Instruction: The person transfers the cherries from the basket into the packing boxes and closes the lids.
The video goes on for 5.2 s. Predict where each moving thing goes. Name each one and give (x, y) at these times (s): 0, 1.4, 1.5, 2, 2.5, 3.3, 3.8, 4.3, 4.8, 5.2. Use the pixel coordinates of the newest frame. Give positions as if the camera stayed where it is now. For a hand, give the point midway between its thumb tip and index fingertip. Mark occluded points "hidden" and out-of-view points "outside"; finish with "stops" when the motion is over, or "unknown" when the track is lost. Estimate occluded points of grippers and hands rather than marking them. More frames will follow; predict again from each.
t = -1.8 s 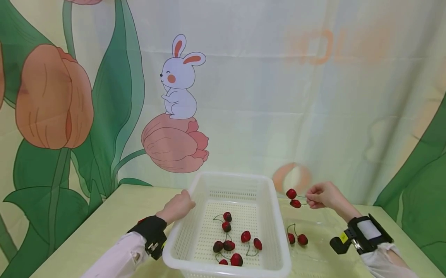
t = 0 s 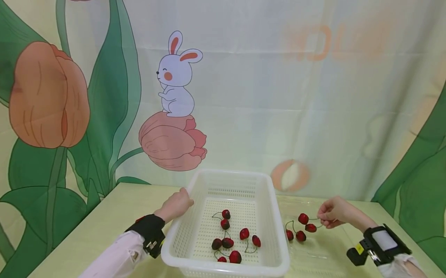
pair of red cherries: (307, 223) (308, 235) (308, 235) (307, 234) (312, 237) stops
right hand: (303, 209) (304, 219) (304, 219) (303, 218) (303, 212) (292, 201) (277, 194) (260, 184) (240, 180) (226, 185)

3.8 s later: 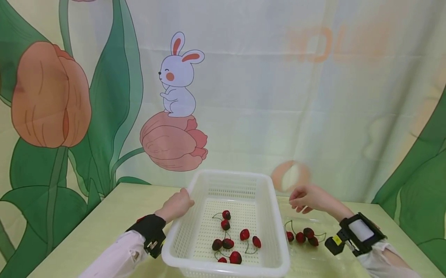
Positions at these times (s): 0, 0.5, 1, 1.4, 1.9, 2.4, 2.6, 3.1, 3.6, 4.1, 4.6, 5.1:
pair of red cherries: (225, 220) (225, 220) (225, 220) (225, 220) (225, 220) (225, 220) (225, 220) (225, 220) (225, 220) (225, 220) (229, 229) (227, 223)
right hand: (277, 195) (261, 185) (241, 181) (227, 186) (218, 195) (215, 201) (215, 202) (213, 206) (214, 210) (214, 209) (215, 212) (214, 206)

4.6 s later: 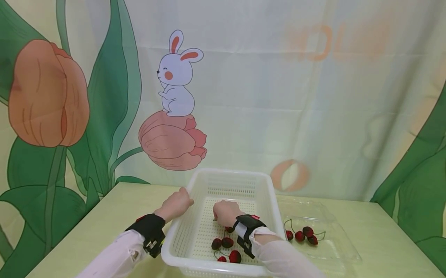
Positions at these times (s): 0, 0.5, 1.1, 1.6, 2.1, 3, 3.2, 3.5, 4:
pair of red cherries: (228, 227) (226, 221) (222, 215) (217, 212) (218, 203) (219, 197) (220, 196) (222, 192) (227, 192)
right hand: (214, 210) (213, 205) (214, 200) (212, 196) (213, 188) (215, 182) (215, 180) (217, 178) (221, 176)

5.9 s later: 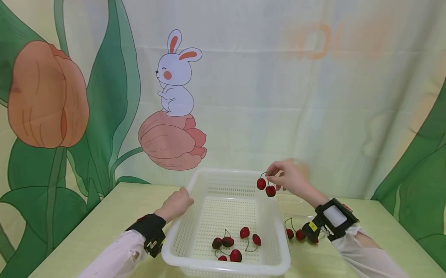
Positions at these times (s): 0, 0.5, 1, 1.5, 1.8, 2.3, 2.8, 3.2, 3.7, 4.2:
pair of red cherries: (266, 188) (278, 190) (287, 194) (295, 201) (297, 206) (299, 214) (298, 224) (296, 230) (297, 239) (298, 242)
right hand: (257, 173) (267, 175) (277, 180) (283, 185) (285, 189) (286, 197) (284, 205) (282, 211) (281, 217) (280, 220)

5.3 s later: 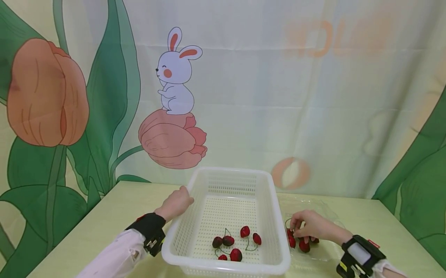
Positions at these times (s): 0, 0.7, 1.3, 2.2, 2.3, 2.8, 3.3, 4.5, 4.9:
right hand: (279, 221) (282, 220) (283, 209) (270, 191) (267, 189) (253, 183) (236, 181) (219, 198) (219, 205)

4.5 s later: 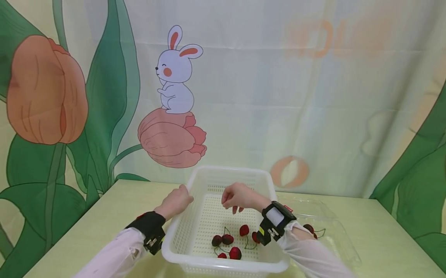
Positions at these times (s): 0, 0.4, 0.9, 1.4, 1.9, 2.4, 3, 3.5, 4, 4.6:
pair of red cherries: (222, 240) (222, 240) (222, 240) (222, 240) (222, 240) (222, 240) (220, 242) (220, 242) (216, 240) (212, 230)
right hand: (218, 198) (218, 204) (218, 209) (219, 215) (220, 219) (220, 221) (220, 220) (218, 218) (217, 215) (216, 208)

